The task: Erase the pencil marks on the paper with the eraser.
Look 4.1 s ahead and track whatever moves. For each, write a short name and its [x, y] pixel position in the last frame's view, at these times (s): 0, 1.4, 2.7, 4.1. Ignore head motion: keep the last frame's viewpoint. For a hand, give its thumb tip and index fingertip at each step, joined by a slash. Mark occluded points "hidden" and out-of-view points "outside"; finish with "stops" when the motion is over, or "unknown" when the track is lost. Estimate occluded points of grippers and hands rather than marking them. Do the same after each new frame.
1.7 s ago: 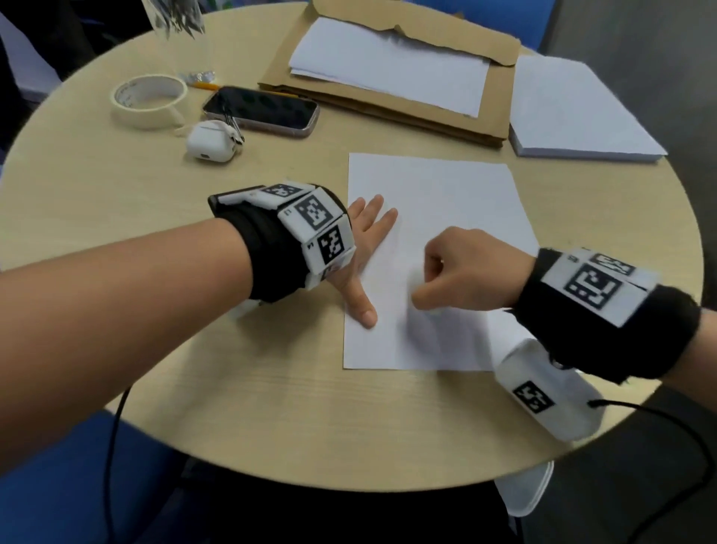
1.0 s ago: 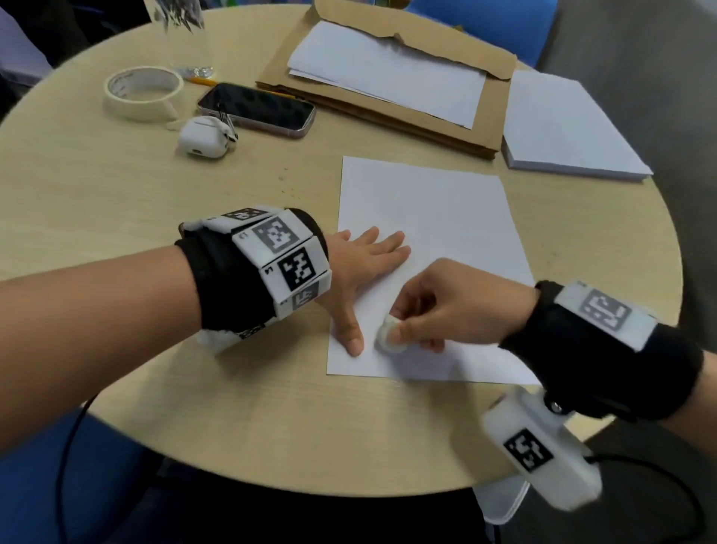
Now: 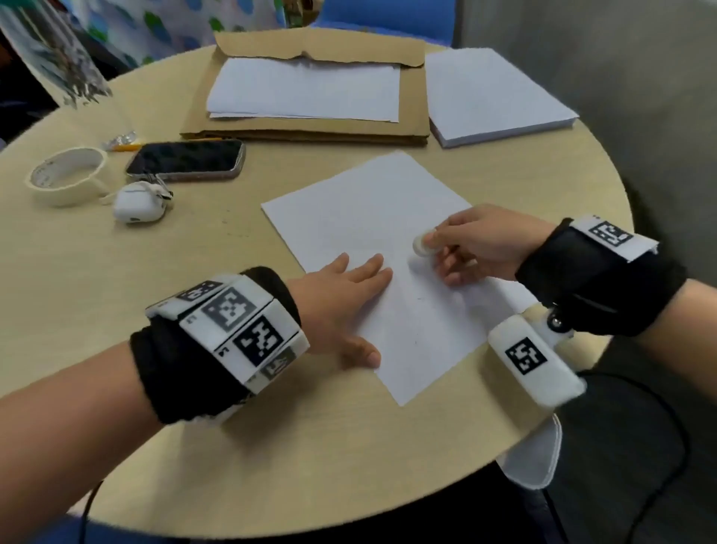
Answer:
white sheet of paper: [394, 260] [384, 240] stops
small white eraser: [423, 243] [412, 263] [442, 297] [422, 252]
left hand: [386, 360]/[391, 262] [391, 314]/[431, 228] stops
right hand: [420, 249]/[425, 250] [410, 259]/[402, 257] [436, 299]/[430, 293] [409, 258]/[412, 253]

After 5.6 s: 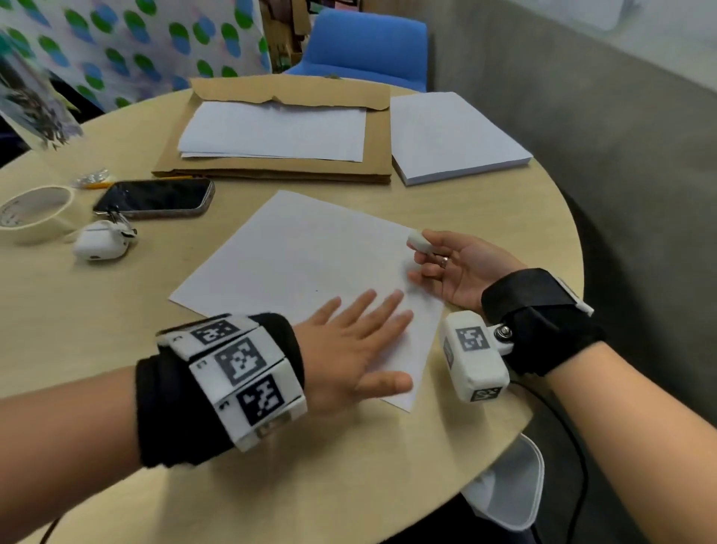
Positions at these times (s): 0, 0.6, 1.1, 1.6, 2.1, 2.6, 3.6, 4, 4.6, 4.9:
white sheet of paper: [319, 286] [329, 280] [336, 289] [326, 298] stops
small white eraser: [419, 242] [417, 245] [422, 252] [360, 256] [354, 267] [348, 262] [356, 329] [350, 305] [358, 325] [358, 318]
left hand: [410, 381]/[407, 311] [323, 319]/[306, 269] [354, 319]/[352, 227] [327, 330]/[355, 241] [335, 335]/[351, 236] stops
right hand: [419, 235]/[406, 245] [415, 239]/[407, 250] [420, 246]/[412, 255] [357, 257]/[361, 257] [347, 270]/[359, 266] [339, 265]/[354, 262] [347, 340]/[357, 334] [345, 314]/[353, 310] [352, 329]/[361, 322] [351, 324]/[362, 316]

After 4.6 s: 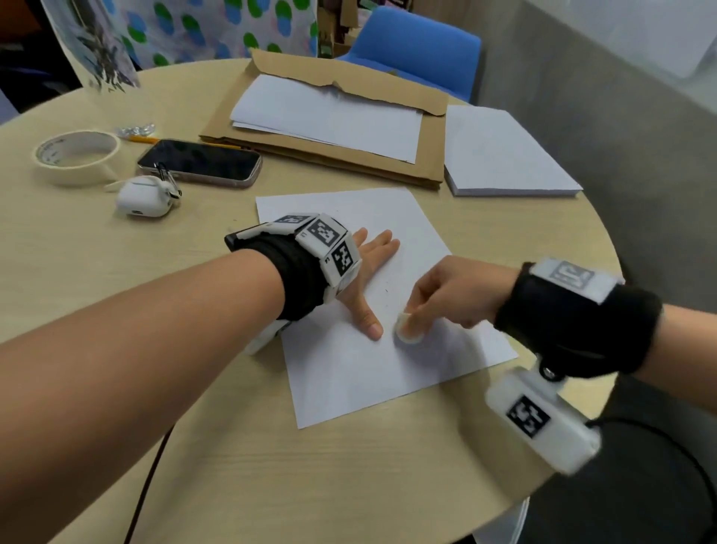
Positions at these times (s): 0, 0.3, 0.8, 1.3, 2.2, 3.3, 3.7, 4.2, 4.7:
small white eraser: [406, 329] [406, 322] [409, 329] [415, 340] [390, 303] [411, 294] [418, 303] [419, 298] [415, 290]
right hand: [399, 332]/[408, 326] [397, 326]/[411, 321] [399, 336]/[410, 332] [405, 348]/[414, 340] [383, 308]/[394, 306] [401, 299]/[411, 291] [409, 309]/[416, 298] [408, 301]/[418, 295] [409, 288]/[416, 284]

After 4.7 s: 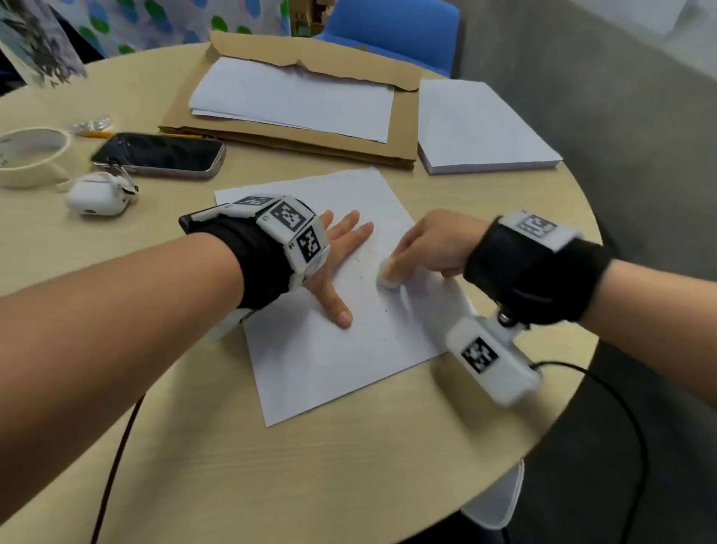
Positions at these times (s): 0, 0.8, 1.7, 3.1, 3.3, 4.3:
small white eraser: [387, 275] [413, 187] [346, 241] [431, 267] [475, 234] [399, 236]
left hand: [343, 324]/[368, 220] [348, 315]/[369, 221] [267, 227]/[314, 199] [297, 261]/[316, 204] [295, 259]/[315, 204] [369, 287]/[376, 234]
right hand: [379, 273]/[388, 269] [407, 182]/[409, 195] [342, 235]/[335, 243] [427, 255]/[418, 268] [473, 224]/[459, 233] [395, 237]/[394, 230]

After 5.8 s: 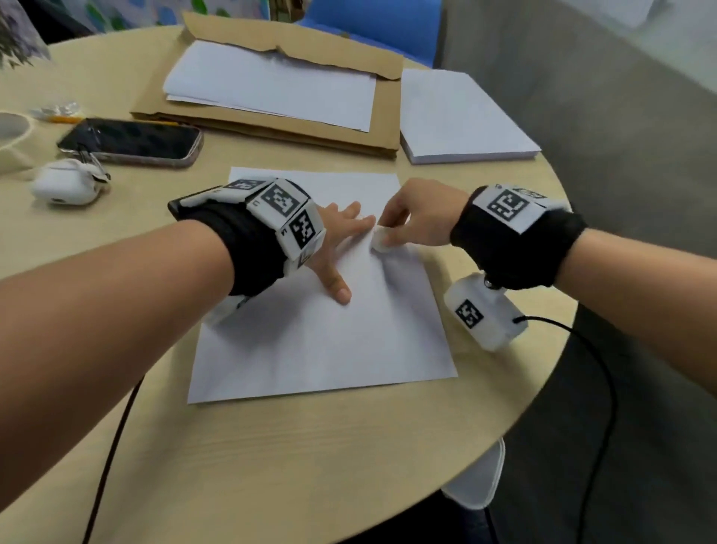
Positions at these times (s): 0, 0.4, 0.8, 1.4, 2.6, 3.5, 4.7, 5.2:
white sheet of paper: [319, 273] [319, 273] [319, 273] [319, 273] [319, 273] [328, 261] [334, 262] [334, 262]
small white eraser: [381, 239] [389, 274] [390, 287] [392, 238] [389, 270] [398, 236] [393, 292] [367, 319]
left hand: [346, 298]/[378, 212] [347, 300]/[387, 223] [346, 303]/[391, 224] [346, 298]/[391, 225] [343, 299]/[389, 223] [338, 339]/[375, 242] [348, 350]/[389, 242] [346, 352]/[385, 241]
right hand: [374, 240]/[375, 236] [384, 276]/[385, 276] [384, 287]/[387, 285] [382, 240]/[391, 243] [380, 275]/[380, 271] [394, 237]/[390, 242] [389, 298]/[402, 300] [365, 324]/[381, 314]

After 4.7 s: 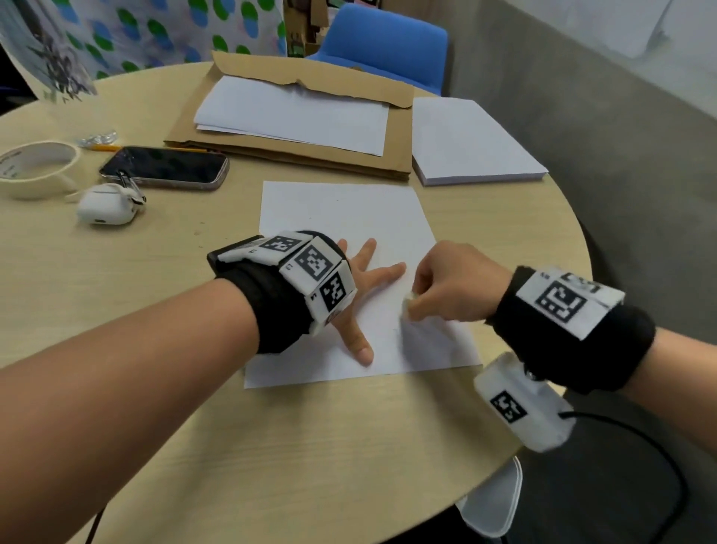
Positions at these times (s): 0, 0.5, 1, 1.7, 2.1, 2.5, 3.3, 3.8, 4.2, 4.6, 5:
small white eraser: [409, 306] [385, 332] [374, 334] [429, 303] [440, 303] [457, 295] [400, 300] [413, 277] [412, 315] [408, 306] [413, 308]
left hand: [365, 363]/[404, 259] [363, 365]/[400, 258] [361, 365]/[399, 259] [365, 366]/[403, 258] [362, 364]/[399, 258] [368, 363]/[398, 259] [361, 366]/[390, 252] [399, 332]/[404, 257] [393, 342]/[410, 243] stops
right hand: [405, 312]/[418, 314] [382, 337]/[399, 326] [372, 341]/[397, 336] [423, 315]/[440, 314] [438, 310]/[459, 304] [451, 297]/[463, 299] [393, 292]/[382, 300] [407, 284]/[412, 282] [399, 322]/[415, 314] [396, 309]/[408, 306] [404, 313]/[407, 306]

